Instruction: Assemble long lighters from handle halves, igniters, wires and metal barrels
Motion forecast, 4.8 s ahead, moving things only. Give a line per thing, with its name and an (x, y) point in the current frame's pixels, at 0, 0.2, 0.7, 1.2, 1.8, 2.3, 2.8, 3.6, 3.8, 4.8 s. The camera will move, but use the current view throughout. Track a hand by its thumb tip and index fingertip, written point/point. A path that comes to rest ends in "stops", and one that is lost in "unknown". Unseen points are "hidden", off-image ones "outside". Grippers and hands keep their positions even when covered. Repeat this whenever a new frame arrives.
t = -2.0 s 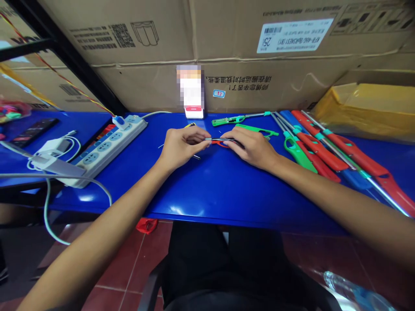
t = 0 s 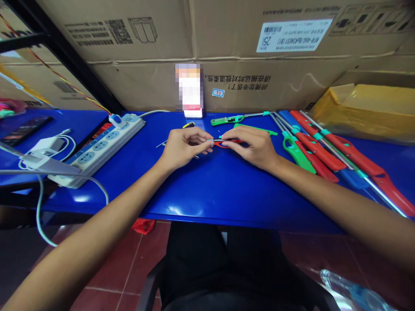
left hand: (218, 144)/(213, 141) (218, 144)/(212, 141) (217, 144)/(212, 141) (218, 144)/(214, 142) (219, 144)/(215, 141) (218, 144)/(214, 140) (219, 144)/(218, 144) (217, 141)/(216, 142) (216, 140)/(215, 142) (205, 138)/(206, 138)
right hand: (223, 143)/(220, 143) (227, 142)/(224, 143) (229, 141)/(223, 142) (226, 143)/(221, 145) (225, 144)/(219, 142) (225, 142)/(221, 143) (223, 146)/(220, 148) (224, 143)/(219, 142) (224, 141)/(218, 142) (231, 137)/(224, 138)

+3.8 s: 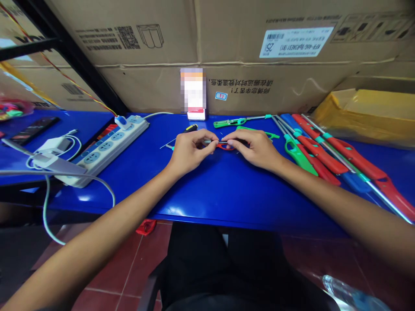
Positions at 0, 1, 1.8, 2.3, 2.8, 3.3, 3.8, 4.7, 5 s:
igniter assembly with white wires: (222, 143) (223, 139) (225, 137) (225, 143) (223, 139) (223, 142) (223, 142) (231, 140) (231, 142)
left hand: (219, 142)/(219, 143) (208, 140)/(209, 139) (206, 138)/(206, 135) (211, 144)/(215, 143) (209, 142)/(210, 142) (212, 146)/(213, 145) (209, 147)/(215, 145) (228, 143)/(228, 146) (227, 144)/(224, 151)
right hand: (227, 143)/(221, 143) (234, 139)/(227, 140) (234, 138)/(228, 139) (237, 140)/(230, 137) (237, 147)/(232, 142) (236, 146)/(231, 143) (235, 145)/(232, 145) (236, 142)/(230, 143) (235, 143)/(229, 144)

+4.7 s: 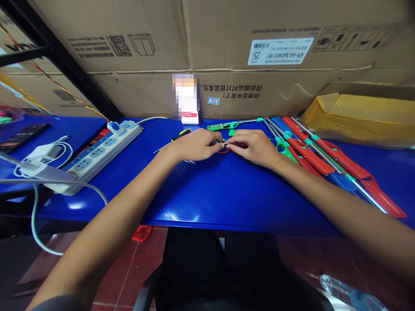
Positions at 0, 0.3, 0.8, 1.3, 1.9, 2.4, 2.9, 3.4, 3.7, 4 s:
left hand: (220, 146)/(221, 150) (219, 147)/(216, 154) (219, 145)/(213, 153) (215, 146)/(211, 154) (217, 147)/(221, 148) (217, 146)/(219, 147) (220, 147)/(220, 149) (218, 146)/(218, 152) (216, 146)/(215, 152) (216, 146)/(215, 151)
right hand: (228, 146)/(223, 147) (228, 147)/(222, 147) (228, 147)/(221, 143) (227, 148)/(223, 148) (227, 149)/(222, 148) (227, 147)/(222, 148) (227, 146)/(226, 147) (226, 146)/(225, 145) (229, 154)/(228, 150) (233, 151)/(230, 152)

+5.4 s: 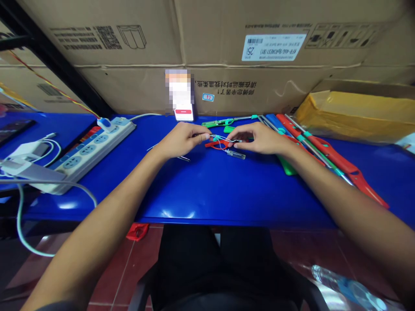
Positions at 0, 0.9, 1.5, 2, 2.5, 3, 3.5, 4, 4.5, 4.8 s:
left hand: (211, 137)/(209, 143) (212, 142)/(209, 148) (211, 142)/(210, 148) (208, 144)/(204, 151) (207, 144)/(201, 152) (200, 139)/(201, 145) (202, 141)/(201, 147) stops
right hand: (233, 148)/(226, 144) (238, 150)/(229, 146) (238, 142)/(231, 139) (235, 149)/(227, 144) (231, 152)/(223, 146) (229, 149)/(223, 142) (228, 150)/(223, 146) (233, 149)/(228, 145) stops

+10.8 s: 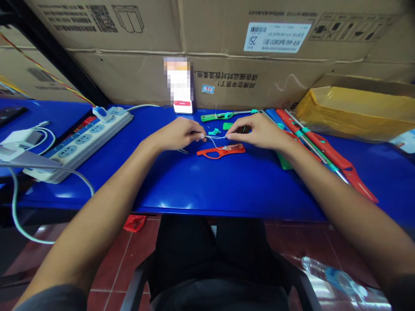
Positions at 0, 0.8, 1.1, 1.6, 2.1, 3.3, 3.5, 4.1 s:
right hand: (226, 138)/(227, 141) (230, 143)/(228, 146) (230, 143)/(228, 146) (228, 141)/(227, 143) (227, 141)/(227, 143) (222, 131)/(226, 132) (222, 128)/(225, 129) (221, 126)/(222, 127)

